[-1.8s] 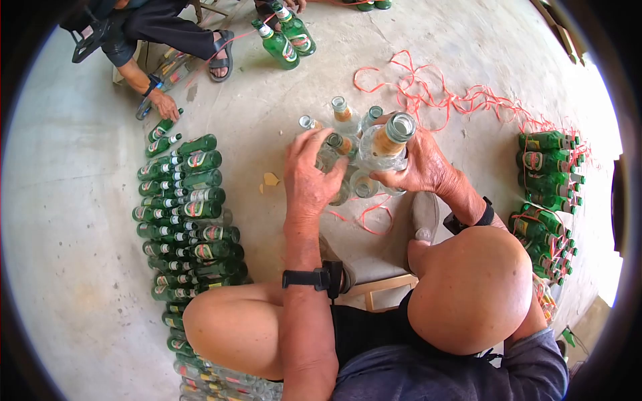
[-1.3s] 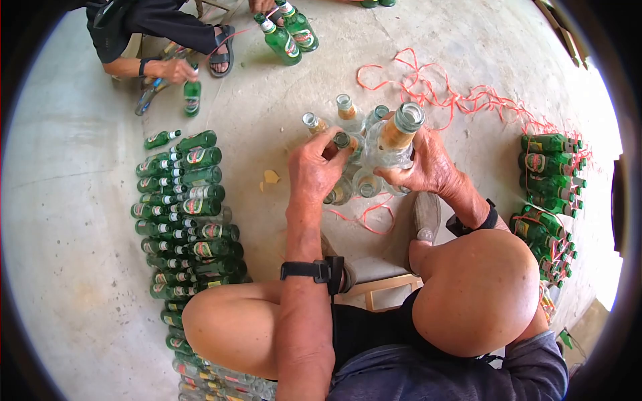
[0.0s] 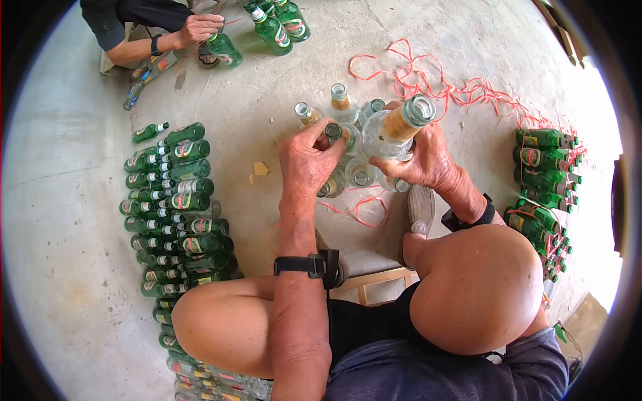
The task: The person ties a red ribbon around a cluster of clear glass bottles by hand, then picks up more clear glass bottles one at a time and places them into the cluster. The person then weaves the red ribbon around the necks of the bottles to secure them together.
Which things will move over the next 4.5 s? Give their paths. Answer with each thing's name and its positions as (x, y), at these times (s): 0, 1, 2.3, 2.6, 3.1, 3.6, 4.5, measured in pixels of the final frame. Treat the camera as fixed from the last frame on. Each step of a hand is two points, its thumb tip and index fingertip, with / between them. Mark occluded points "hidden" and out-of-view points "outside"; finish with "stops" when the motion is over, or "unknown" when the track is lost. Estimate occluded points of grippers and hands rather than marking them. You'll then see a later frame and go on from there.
clear glass bottle with gold neck label: (394, 130) (395, 133) (389, 137) (389, 135) (388, 139) stops

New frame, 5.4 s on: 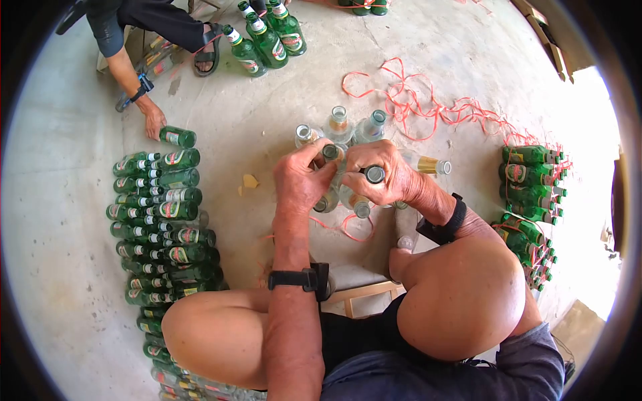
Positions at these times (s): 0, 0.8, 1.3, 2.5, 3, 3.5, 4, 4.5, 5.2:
clear glass bottle with gold neck label: (363, 174) (364, 167) (369, 164) (376, 159) (372, 163) (373, 164) (374, 165) (370, 171) (371, 175)
clear glass bottle with gold neck label: (356, 200) (356, 200) (356, 200) (356, 200) (356, 200) (356, 200) (385, 217) (376, 207) (368, 210)
left hand: (335, 162)/(330, 143) (339, 158)/(331, 141) (335, 159)/(329, 141) (331, 160)/(330, 141) (331, 162)/(326, 132) (330, 188)/(306, 152) (376, 234)/(374, 214) (377, 211)/(365, 187) (376, 205)/(359, 171)
right hand: (347, 183)/(360, 180) (347, 175)/(342, 167) (432, 141)/(416, 158) (381, 171)/(382, 145) (379, 174)/(375, 153) (380, 176)/(378, 154) (382, 175)/(383, 157) (381, 181)/(372, 164) (374, 189)/(371, 171)

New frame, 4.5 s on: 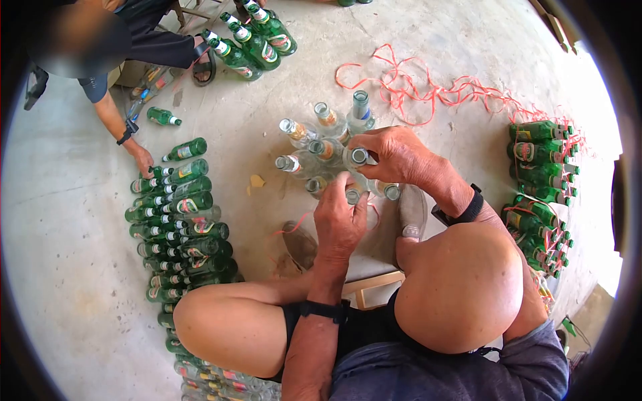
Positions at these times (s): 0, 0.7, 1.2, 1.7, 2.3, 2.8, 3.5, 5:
red ribbon: (372, 213) (372, 213) (372, 213) (372, 213) (372, 213) (372, 213) (362, 216) (386, 208)
left hand: (365, 196)/(349, 173) (364, 191)/(341, 158) (367, 193)/(345, 163) (325, 156)/(291, 129) (328, 152)/(311, 124) (337, 157)/(305, 126) (330, 152)/(313, 131) (385, 224)/(385, 210)
right hand: (367, 166)/(356, 150) (356, 174)/(352, 157) (355, 173)/(356, 148) (348, 127)/(348, 86) (341, 168)/(336, 130) (345, 163)/(338, 138) (386, 217)/(381, 212) (403, 219)/(407, 227)

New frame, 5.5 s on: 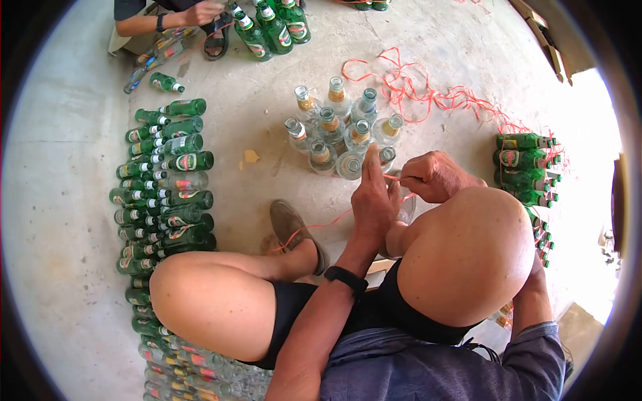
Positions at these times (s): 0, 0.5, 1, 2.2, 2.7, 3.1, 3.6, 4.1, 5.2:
red ribbon: (391, 178) (349, 200) (346, 196) (355, 193) (353, 194) (349, 201) (345, 197) (346, 195) (344, 203)
left hand: (393, 180)/(373, 147) (387, 167)/(378, 142) (388, 167)/(378, 147) (391, 162)/(383, 147) (391, 161)/(382, 147) (389, 163)/(380, 147) (389, 168)/(378, 145) (386, 175)/(383, 173) (393, 164)/(384, 146)
right hand: (407, 182)/(412, 183) (400, 165)/(407, 167) (384, 160)/(383, 162) (400, 154)/(408, 155) (407, 166)/(411, 166) (408, 178)/(409, 177) (402, 181)/(400, 177) (385, 168)/(382, 167) (392, 143)/(402, 142)

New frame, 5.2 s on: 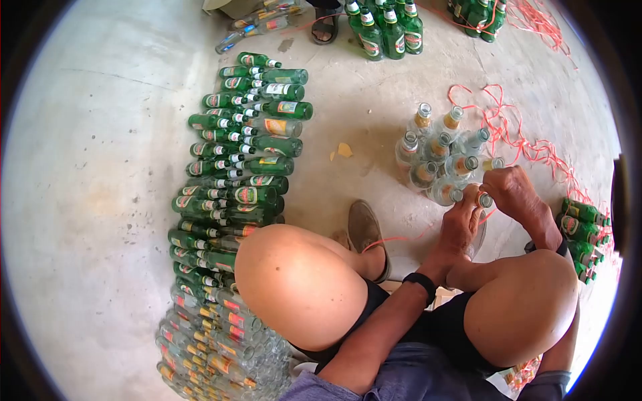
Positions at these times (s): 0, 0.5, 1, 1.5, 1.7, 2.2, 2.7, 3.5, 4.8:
red ribbon: (426, 233) (415, 246) (470, 239) (431, 246) (430, 249) (426, 254) (487, 222) (497, 197) (412, 182)
left hand: (479, 207)/(476, 188) (478, 210)/(477, 195) (475, 205)/(473, 188) (478, 207)/(468, 185) (479, 212)/(467, 187) (477, 232)/(484, 217) (469, 225)/(471, 222) (463, 223)/(467, 224) (433, 213)/(445, 218)
right hand: (486, 187)/(494, 189) (496, 199)/(498, 205) (487, 210)/(491, 210) (484, 227)/(484, 224) (483, 230)/(482, 224) (484, 243)/(487, 241) (518, 229)/(523, 233) (561, 156)/(565, 160) (399, 121)/(405, 118)

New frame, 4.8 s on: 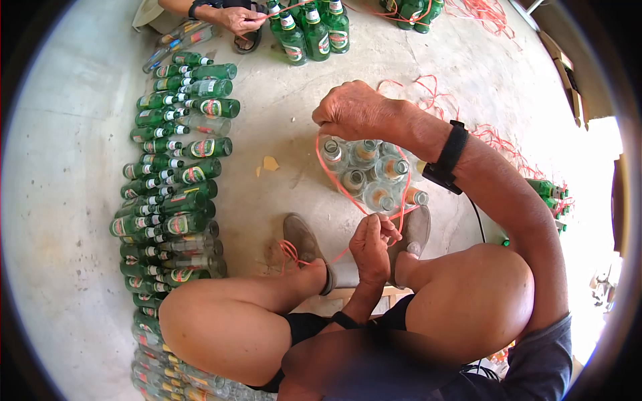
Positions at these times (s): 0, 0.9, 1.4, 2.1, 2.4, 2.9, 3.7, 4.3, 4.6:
red ribbon: (346, 190) (334, 165) (339, 169) (337, 166) (331, 163) (353, 175) (325, 170) (339, 177) (341, 177)
right hand: (327, 128)/(333, 123) (378, 102)/(389, 109) (414, 118)/(418, 128) (432, 122)/(427, 127) (425, 109)/(420, 112) (418, 110)/(413, 116) (373, 95)/(385, 97) (410, 119)/(414, 130) (425, 131)/(425, 144)

